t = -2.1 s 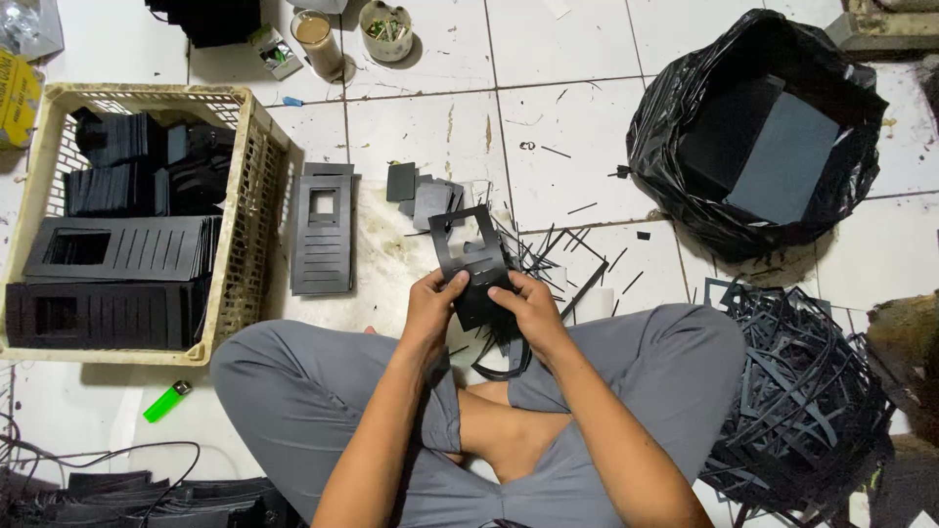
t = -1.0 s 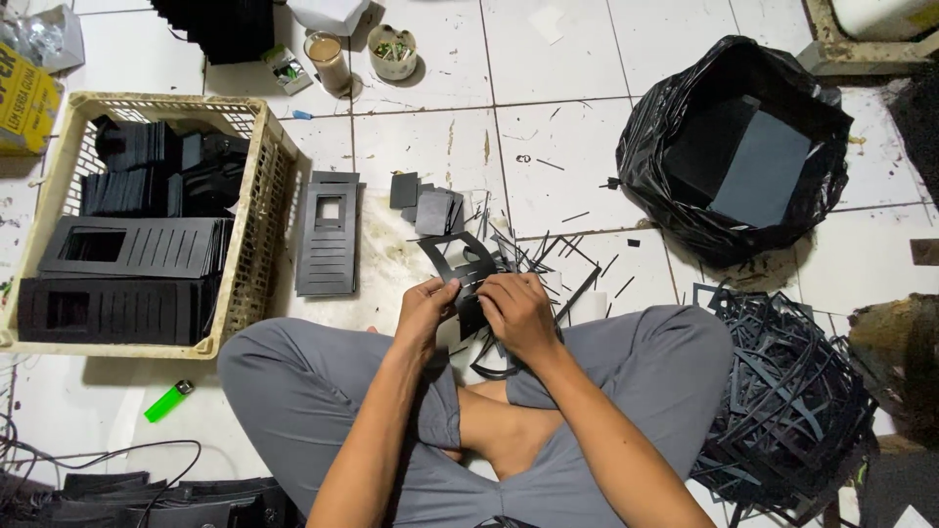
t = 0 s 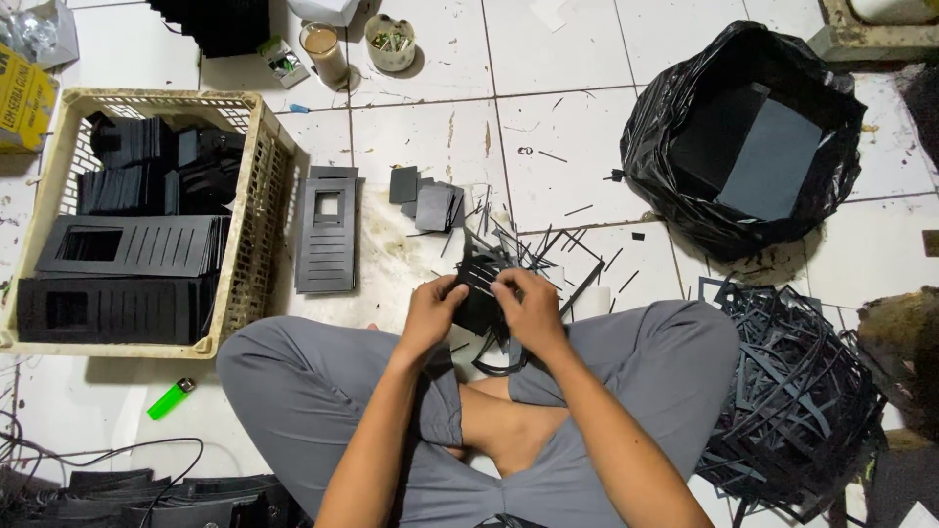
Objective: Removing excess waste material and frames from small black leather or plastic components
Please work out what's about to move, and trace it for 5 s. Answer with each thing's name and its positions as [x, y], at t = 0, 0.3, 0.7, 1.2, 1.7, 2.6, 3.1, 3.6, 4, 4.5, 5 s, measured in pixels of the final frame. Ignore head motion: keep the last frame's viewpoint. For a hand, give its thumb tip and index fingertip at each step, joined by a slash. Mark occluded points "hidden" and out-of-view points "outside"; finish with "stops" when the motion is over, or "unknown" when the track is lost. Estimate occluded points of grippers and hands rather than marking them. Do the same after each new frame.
black slotted panel with window: [478, 285] [478, 280] [479, 282] [481, 300] [478, 266] [479, 277] [480, 269] stops
left hand: [465, 289]/[470, 284] [459, 282]/[464, 273] [475, 286]/[474, 278] [498, 314]/[491, 302] [481, 280]/[471, 264] [482, 283]/[485, 288] [472, 279]/[476, 284] [467, 278]/[474, 275] [477, 288]/[466, 258] [471, 285]/[466, 257] [466, 276]/[462, 262]
right hand: [495, 287]/[496, 286] [511, 274]/[512, 274] [502, 276]/[504, 277] [485, 288]/[484, 285] [509, 272]/[503, 275] [486, 282]/[483, 274] [507, 275]/[506, 273] [519, 271]/[509, 258] [489, 284]/[486, 277] [484, 282]/[487, 283] [536, 266]/[532, 266]

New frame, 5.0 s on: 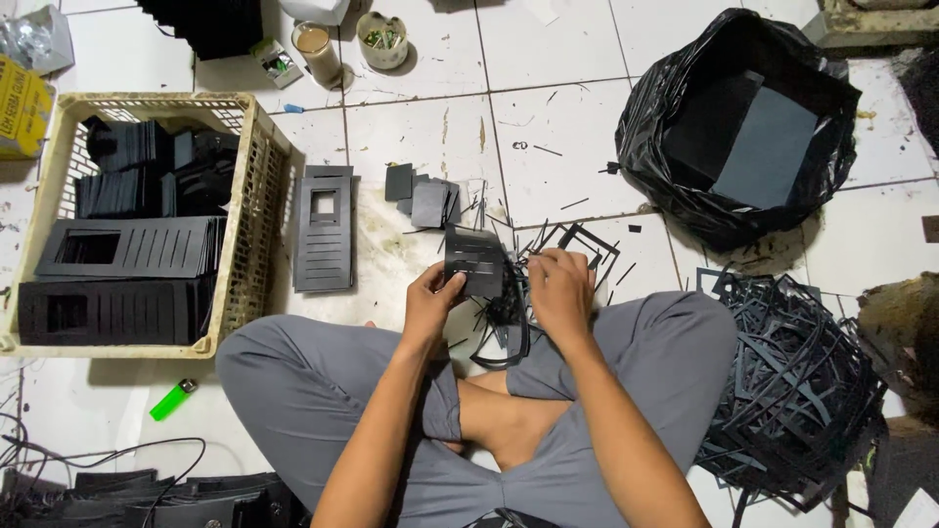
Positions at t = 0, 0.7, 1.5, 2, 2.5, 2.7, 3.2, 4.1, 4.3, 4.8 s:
black slotted panel with window: [474, 263] [482, 257] [476, 260] [476, 263] [487, 274] [468, 269] [477, 273] [150, 251] stops
left hand: [462, 275]/[458, 261] [471, 276]/[473, 270] [464, 275]/[469, 277] [457, 270]/[460, 268] [457, 265]/[476, 248] [448, 268]/[454, 252] [444, 278]/[445, 257] [277, 254]/[270, 237] [334, 249]/[335, 231] [477, 276]/[464, 239]
right hand: [532, 263]/[528, 263] [494, 271]/[497, 263] [498, 271]/[495, 270] [515, 251]/[504, 281] [506, 279]/[503, 251] [491, 285]/[489, 260] [489, 287]/[486, 271] [375, 307]/[373, 296] [457, 297]/[449, 292] [523, 274]/[549, 262]

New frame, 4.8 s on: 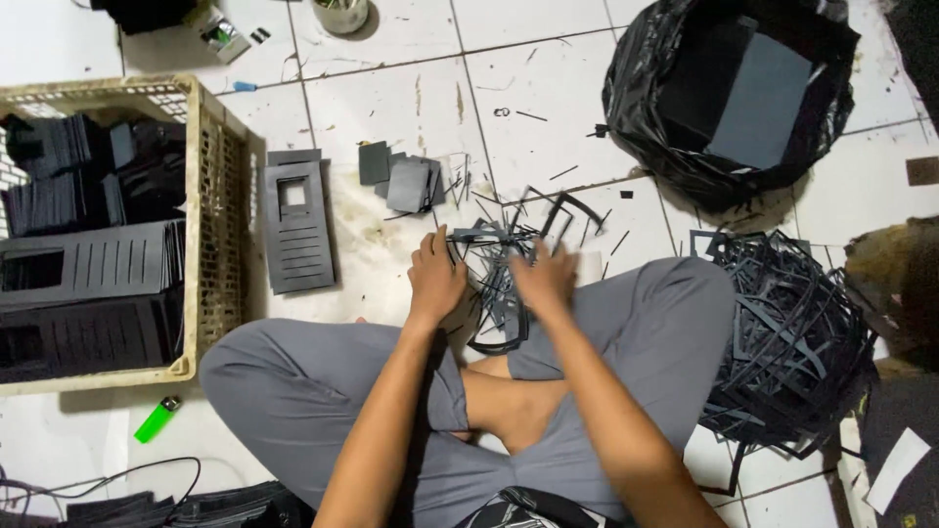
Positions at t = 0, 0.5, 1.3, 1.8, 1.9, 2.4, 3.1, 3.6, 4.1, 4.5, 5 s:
bunch of black scrap strips and frames: [506, 274] [485, 269] [500, 248] [754, 294] [786, 341] [788, 343] [785, 337] stops
left hand: [461, 264]/[444, 227] [449, 268]/[437, 248] [509, 255]/[522, 255] [803, 349]/[780, 303] [848, 370]/[828, 326] [767, 382]/[779, 369] [554, 322]/[562, 310] [543, 334]/[552, 332] [606, 249]/[617, 243] [621, 250]/[629, 240] [622, 236]/[630, 226]
right hand: [509, 258]/[534, 243] [514, 272]/[535, 242] [516, 257]/[508, 243] [773, 352]/[793, 312] [847, 376]/[868, 348] [804, 388]/[838, 366] [795, 347]/[795, 325] [673, 282]/[677, 259] [672, 193]/[665, 171] [684, 168]/[702, 121] [683, 151]/[699, 89]

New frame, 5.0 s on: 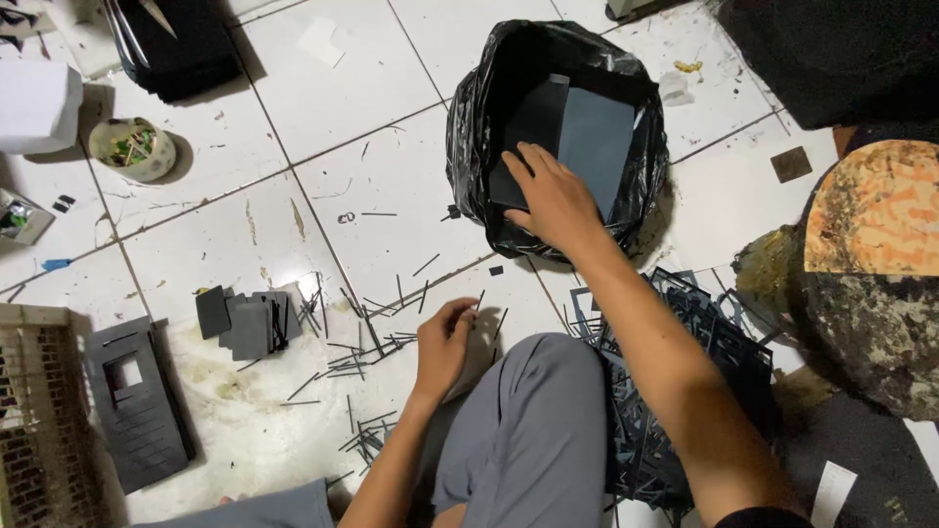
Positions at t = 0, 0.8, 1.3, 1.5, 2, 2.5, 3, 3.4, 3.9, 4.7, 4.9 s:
stack of black and blue-grey sheets: [528, 139] [525, 143] [529, 144] [528, 145] [555, 94] [543, 188] [365, 414] [347, 427] [382, 374] [397, 328] [403, 273]
left hand: [468, 316]/[477, 302] [460, 253]/[465, 263] [453, 329]/[455, 331] [427, 376]/[432, 377] [405, 385]/[409, 385] [435, 394]/[400, 342] [392, 489]/[308, 409] [355, 521]/[299, 424] [354, 404]/[371, 360] [373, 329]/[393, 313] [376, 271]/[369, 260]
right hand: [513, 212]/[507, 152] [520, 193]/[512, 150] [504, 206]/[499, 152] [506, 199]/[508, 149] [561, 91]/[575, 73] [585, 172]/[582, 154] [356, 404]/[365, 392] [334, 411]/[362, 363] [355, 374]/[342, 367] [409, 336]/[413, 320] [409, 285]/[416, 264]

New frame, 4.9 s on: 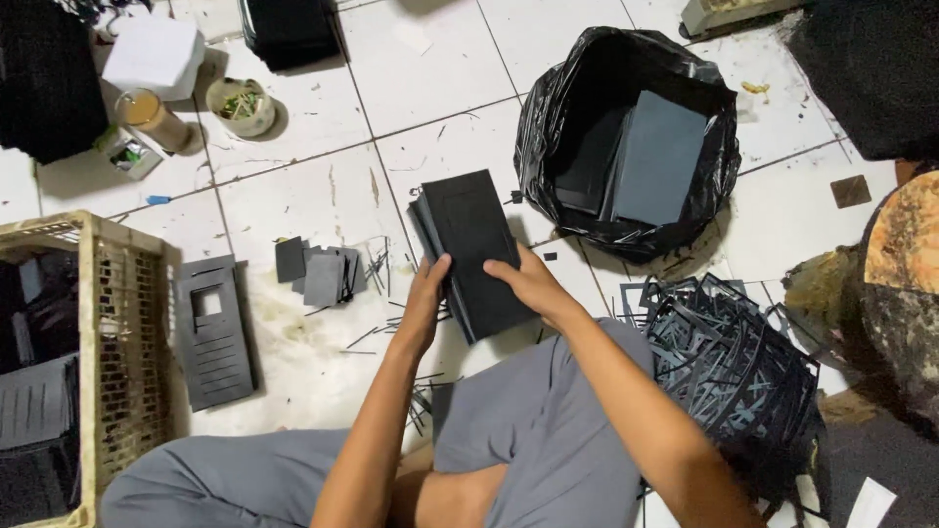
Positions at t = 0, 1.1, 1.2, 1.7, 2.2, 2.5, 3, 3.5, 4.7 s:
black die-cut panel: hidden hidden hidden hidden hidden hidden hidden [476, 253] [383, 382]
left hand: [453, 248]/[441, 240] [488, 292]/[448, 266] [487, 294]/[447, 268] [485, 304]/[452, 271] [486, 315]/[475, 287] [491, 323]/[481, 288] [496, 313]/[485, 283] [414, 327]/[414, 303] [358, 350]/[384, 348]
right hand: [482, 267]/[487, 249] [490, 271]/[506, 249] [489, 271]/[505, 248] [493, 266]/[506, 251] [496, 280]/[505, 264] [500, 286]/[515, 258] [510, 267]/[513, 255] [498, 267]/[503, 259] [375, 383]/[372, 343]

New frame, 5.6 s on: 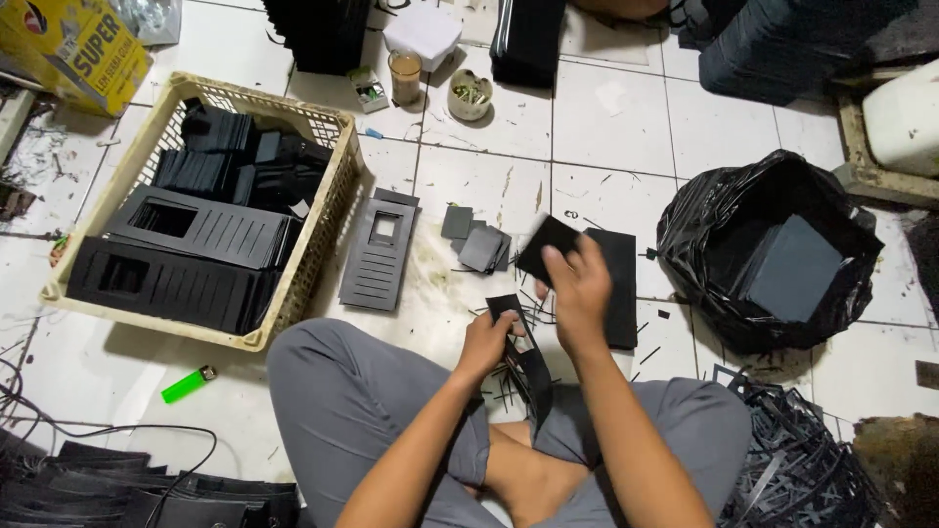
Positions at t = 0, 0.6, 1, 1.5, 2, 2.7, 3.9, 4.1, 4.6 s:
black die-cut panel: [521, 356] [514, 344] [523, 350] [532, 366] [518, 369] [514, 360] [516, 325] [454, 291] [453, 291]
small black rectangular cutout: [547, 248] [456, 223] stops
left hand: [516, 315]/[522, 322] [505, 300]/[514, 306] [525, 315]/[520, 336] [519, 313]/[527, 346] [499, 314]/[528, 320] [492, 310]/[515, 309] [505, 307]/[508, 314] [438, 291]/[442, 292] [420, 275]/[429, 273]
right hand: [549, 249]/[566, 229] [549, 312]/[543, 308] [552, 324]/[546, 324] [570, 328]/[561, 324] [537, 350]/[532, 357] [531, 352]/[537, 342] [553, 328]/[538, 322] [518, 350]/[505, 351] [538, 351]/[530, 356]

